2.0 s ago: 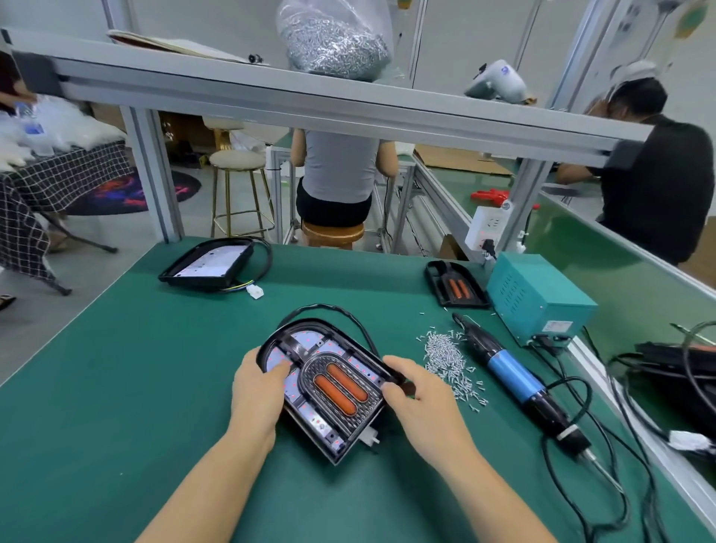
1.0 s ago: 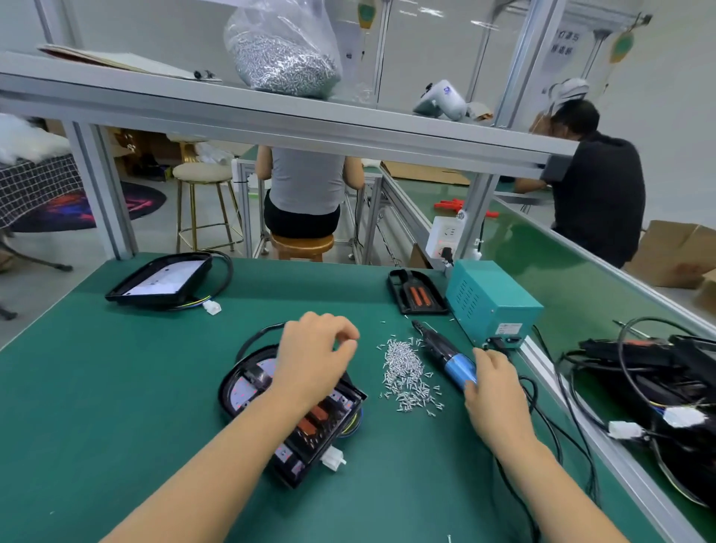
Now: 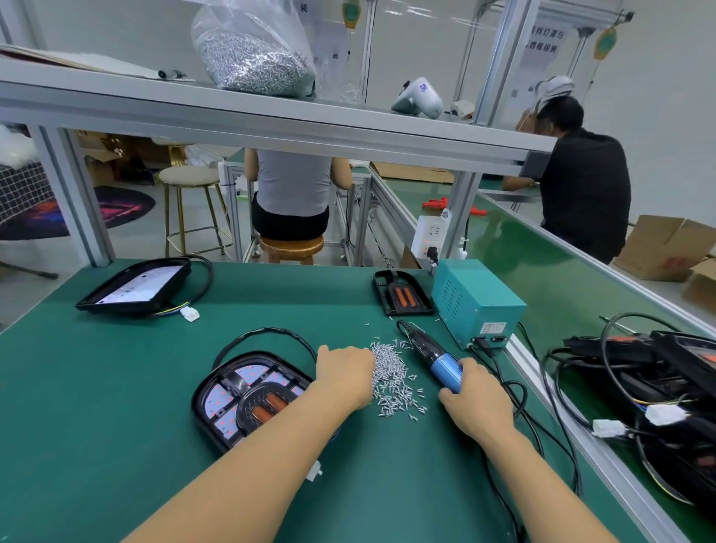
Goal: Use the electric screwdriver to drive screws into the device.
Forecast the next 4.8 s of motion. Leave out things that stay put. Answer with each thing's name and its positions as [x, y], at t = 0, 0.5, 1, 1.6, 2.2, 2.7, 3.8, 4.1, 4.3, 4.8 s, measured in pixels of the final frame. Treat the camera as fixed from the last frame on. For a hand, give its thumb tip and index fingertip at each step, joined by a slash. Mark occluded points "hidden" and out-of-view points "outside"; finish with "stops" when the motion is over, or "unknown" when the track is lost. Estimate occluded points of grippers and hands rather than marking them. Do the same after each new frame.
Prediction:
blue and black electric screwdriver: [450, 373] [447, 372] [448, 371] [449, 372] [450, 372] [467, 363] [422, 299] [415, 299] stops
left hand: [346, 374]/[356, 378] [350, 377]/[360, 385] [354, 381]/[362, 385] [319, 341]/[329, 334] [246, 382]/[256, 384] [235, 374]/[244, 371] [278, 383]/[290, 375] stops
right hand: [446, 385]/[458, 366] [442, 379]/[458, 371] [441, 378]/[458, 369] [444, 385]/[461, 373] [443, 396]/[463, 386] [455, 391]/[465, 379] [425, 262]/[429, 237] [417, 265]/[423, 240] [415, 266]/[421, 244] [416, 271]/[422, 246]

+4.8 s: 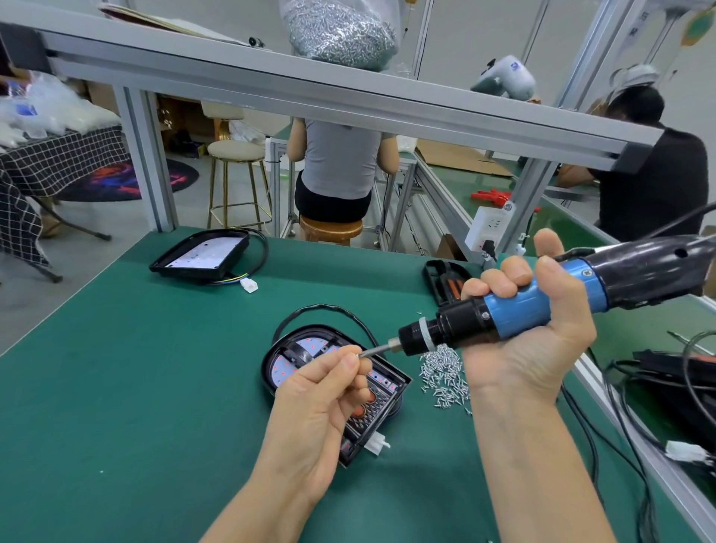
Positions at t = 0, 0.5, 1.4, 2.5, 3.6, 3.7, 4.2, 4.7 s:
black lamp casing with orange strips and cable: [317, 364] [317, 364] [337, 388] [337, 380] stops
blue and black electric screwdriver: [540, 299] [531, 309] [438, 283] [400, 275] [389, 274] [389, 273] [389, 278] [411, 279]
small silver screw: [357, 356] [351, 351] [336, 337] hidden hidden hidden hidden hidden
left hand: [357, 363]/[371, 358] [362, 367]/[369, 348] [281, 343]/[271, 350] [305, 359]/[307, 338] [305, 359]/[304, 344] stops
right hand: [527, 264]/[535, 238] [518, 273]/[532, 250] [415, 261]/[432, 241] [377, 257]/[389, 235] [361, 262]/[379, 255] [362, 267]/[380, 253] [361, 266]/[377, 258] [389, 256]/[406, 241]

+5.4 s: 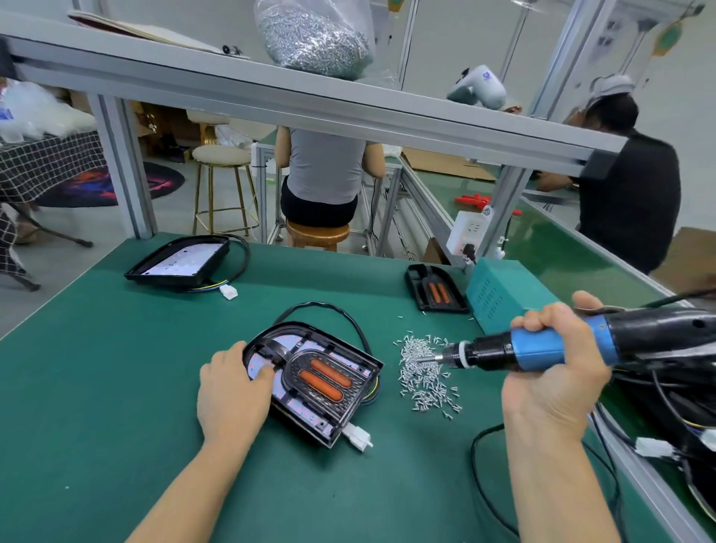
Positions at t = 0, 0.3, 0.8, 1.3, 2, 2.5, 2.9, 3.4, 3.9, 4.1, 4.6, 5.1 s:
blue and black electric screwdriver: [554, 344] [594, 382] [635, 402] [614, 396] [605, 393] [599, 393] [598, 389] [554, 376] [539, 371] [540, 370] [537, 367] [538, 364]
small silver screw: hidden outside outside hidden hidden hidden hidden [370, 391] [358, 389] stops
left hand: [263, 364]/[252, 356] [309, 339]/[308, 319] [467, 534]/[480, 525] outside outside outside [429, 476]/[437, 481] [362, 394]/[370, 379] [360, 402]/[366, 385] [360, 401]/[366, 382] [358, 397]/[368, 385] [358, 395]/[369, 385]
right hand: [540, 310]/[574, 298] [582, 343]/[617, 334] [620, 361]/[660, 355] [594, 356]/[632, 351] [586, 350]/[622, 345] [578, 351]/[612, 345] [581, 348]/[613, 340] [548, 336]/[566, 329] [533, 329]/[551, 321] [535, 329]/[552, 321] [531, 328]/[549, 318] [528, 326]/[545, 315]

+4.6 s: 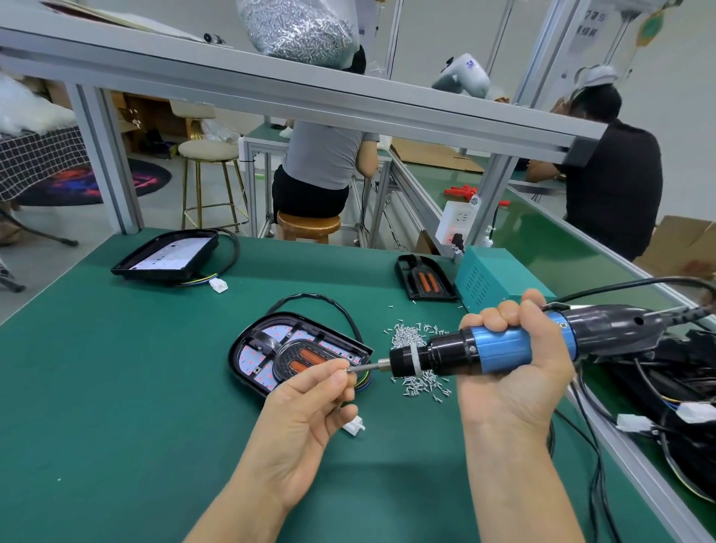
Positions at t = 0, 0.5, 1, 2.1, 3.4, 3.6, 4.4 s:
blue and black electric screwdriver: [518, 344] [518, 341] [501, 337] [428, 297] [551, 383] [564, 416] [568, 420]
left hand: [347, 380]/[357, 368] [346, 378]/[357, 368] [333, 382]/[343, 380] [335, 376]/[336, 383] [355, 380]/[361, 372] [373, 385]/[385, 380] [380, 357]/[395, 366]
right hand: [511, 306]/[528, 296] [509, 305]/[525, 293] [491, 300]/[505, 289] [403, 273]/[421, 262] [545, 341]/[560, 338] [556, 376]/[580, 373] [556, 382]/[583, 375]

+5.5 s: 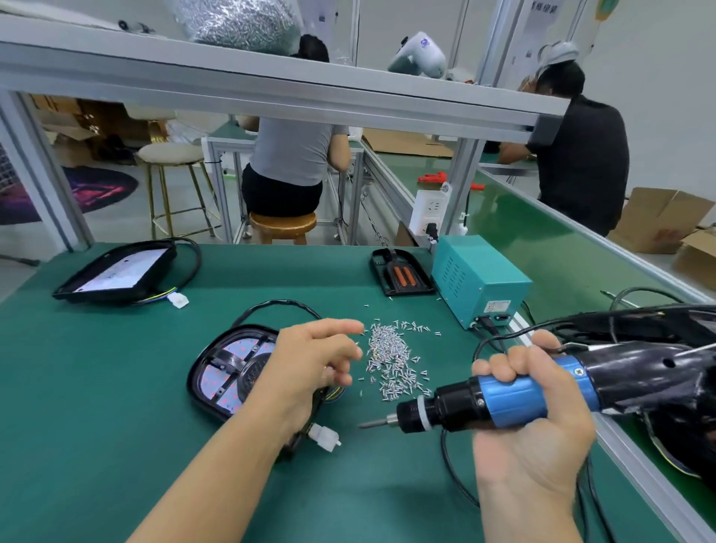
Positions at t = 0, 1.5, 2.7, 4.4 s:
black lamp casing with orange strips and cable: [248, 378] [248, 378] [264, 386] [260, 378]
blue and black electric screwdriver: [535, 394] [444, 348] [352, 371] [561, 377]
left hand: [356, 356]/[365, 339] [260, 422]/[270, 414] [267, 424]/[271, 431] [360, 383]/[365, 385]
right hand: [519, 355]/[542, 341] [430, 308]/[448, 291] [321, 345]/[343, 341] [545, 338]/[568, 333]

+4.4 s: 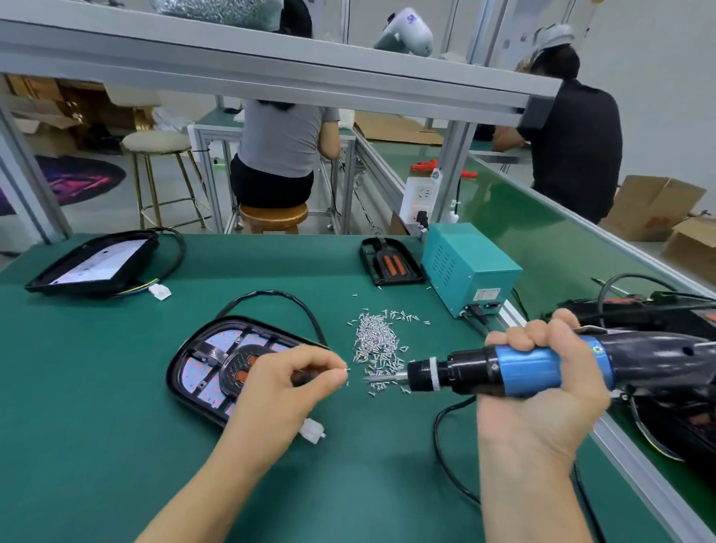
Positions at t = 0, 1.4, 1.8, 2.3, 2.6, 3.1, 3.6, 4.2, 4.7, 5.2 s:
blue and black electric screwdriver: [548, 366] [470, 346] [470, 343] [457, 344] [460, 343] [441, 335] [360, 314] [251, 299] [223, 306] [235, 308]
small silver screw: hidden [273, 399] [275, 395] [268, 391] [263, 392] [251, 395] [208, 392] [144, 400] hidden hidden
left hand: [345, 374]/[349, 377] [274, 420]/[283, 401] [273, 416]/[287, 397] [270, 403]/[277, 386] [269, 400]/[275, 388] [254, 405]/[266, 390] [205, 399]/[211, 400] [163, 380]/[171, 387] stops
right hand: [532, 327]/[555, 321] [463, 305]/[473, 289] [461, 302]/[474, 286] [439, 299]/[461, 287] [451, 300]/[465, 288] [431, 299]/[443, 279] [340, 281]/[359, 262] [224, 273]/[235, 252] [192, 286]/[203, 272] [208, 277]/[202, 268]

